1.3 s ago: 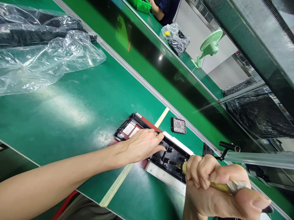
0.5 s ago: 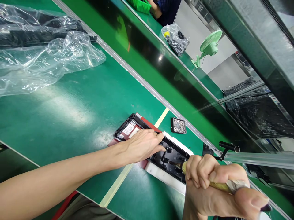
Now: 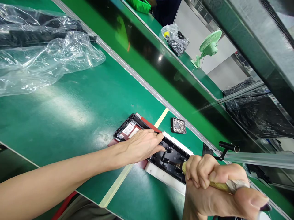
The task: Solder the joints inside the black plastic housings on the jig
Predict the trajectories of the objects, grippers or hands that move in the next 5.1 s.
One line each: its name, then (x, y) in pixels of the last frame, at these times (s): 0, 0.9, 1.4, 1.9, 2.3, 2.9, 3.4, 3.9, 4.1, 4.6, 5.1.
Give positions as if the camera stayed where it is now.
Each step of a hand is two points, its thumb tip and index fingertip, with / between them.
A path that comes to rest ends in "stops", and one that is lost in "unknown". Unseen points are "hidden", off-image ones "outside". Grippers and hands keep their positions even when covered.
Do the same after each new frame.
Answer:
right hand: (269, 198)/(215, 187) (269, 199)/(216, 186) (263, 195)/(218, 185) (266, 194)/(218, 184) (264, 192)/(218, 184) (263, 189)/(219, 184) (265, 193)/(219, 185) (265, 189)/(218, 185) (266, 190)/(217, 184) (263, 189)/(216, 184) (263, 190)/(217, 185)

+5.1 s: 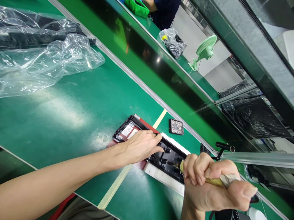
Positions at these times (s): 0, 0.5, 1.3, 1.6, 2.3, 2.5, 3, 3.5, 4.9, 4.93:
yellow-handled soldering iron: (205, 176) (206, 175) (230, 182) (219, 170) (209, 160) (208, 159) (210, 157) (214, 158) (209, 154) (209, 154)
right hand: (253, 184)/(212, 182) (255, 187)/(216, 184) outside/(243, 189) (286, 183)/(232, 171) (253, 161)/(216, 160) (252, 161)/(215, 160) (252, 158)/(216, 158) (254, 160)/(216, 158) (259, 159)/(215, 156) (261, 159)/(215, 156)

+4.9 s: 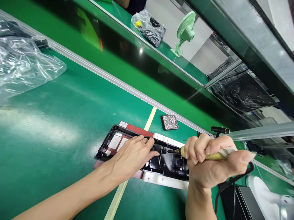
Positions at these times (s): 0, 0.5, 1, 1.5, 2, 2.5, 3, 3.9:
yellow-handled soldering iron: (204, 155) (199, 153) (200, 153) (206, 156) (211, 155) (224, 150) (224, 150) (218, 145)
left hand: (156, 152)/(148, 150) (157, 151)/(150, 150) (157, 152)/(150, 149) (167, 143)/(157, 150) (221, 143)/(202, 153) (242, 136)/(224, 144) unknown
right hand: (260, 153)/(210, 156) (264, 153)/(210, 152) (257, 148)/(210, 152) (235, 142)/(207, 151) (226, 140)/(203, 132) (220, 139)/(209, 121) (223, 140)/(208, 128) (221, 140)/(203, 144)

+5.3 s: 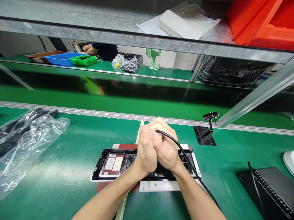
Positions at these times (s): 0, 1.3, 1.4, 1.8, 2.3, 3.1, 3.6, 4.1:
left hand: (150, 127)/(161, 145) (147, 127)/(153, 143) (147, 126)/(153, 144) (148, 127)/(156, 144) (148, 127)/(150, 144) stops

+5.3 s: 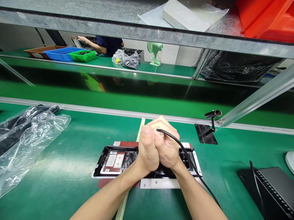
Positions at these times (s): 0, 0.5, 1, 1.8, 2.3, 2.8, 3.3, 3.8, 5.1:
left hand: (152, 128)/(152, 143) (151, 129)/(149, 141) (151, 128)/(153, 142) (150, 125)/(154, 142) (154, 128)/(165, 144) (154, 128)/(160, 144) (157, 126)/(156, 143) unknown

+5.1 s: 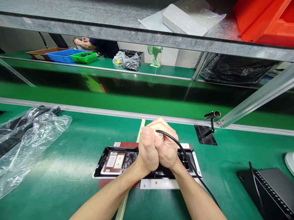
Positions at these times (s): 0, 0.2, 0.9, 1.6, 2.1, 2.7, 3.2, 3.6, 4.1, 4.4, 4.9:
yellow-handled soldering iron: (158, 134) (159, 134) (157, 144) (160, 143) (162, 143) (159, 144) (158, 145) stops
left hand: (153, 127)/(160, 144) (154, 127)/(161, 145) (133, 131)/(148, 143) (147, 159)/(141, 162) stops
right hand: (151, 133)/(143, 137) (151, 133)/(142, 137) (167, 128)/(152, 136) (170, 124)/(162, 138) (176, 124)/(163, 138) (173, 127)/(161, 141) (173, 127)/(160, 142) (171, 128)/(159, 143) stops

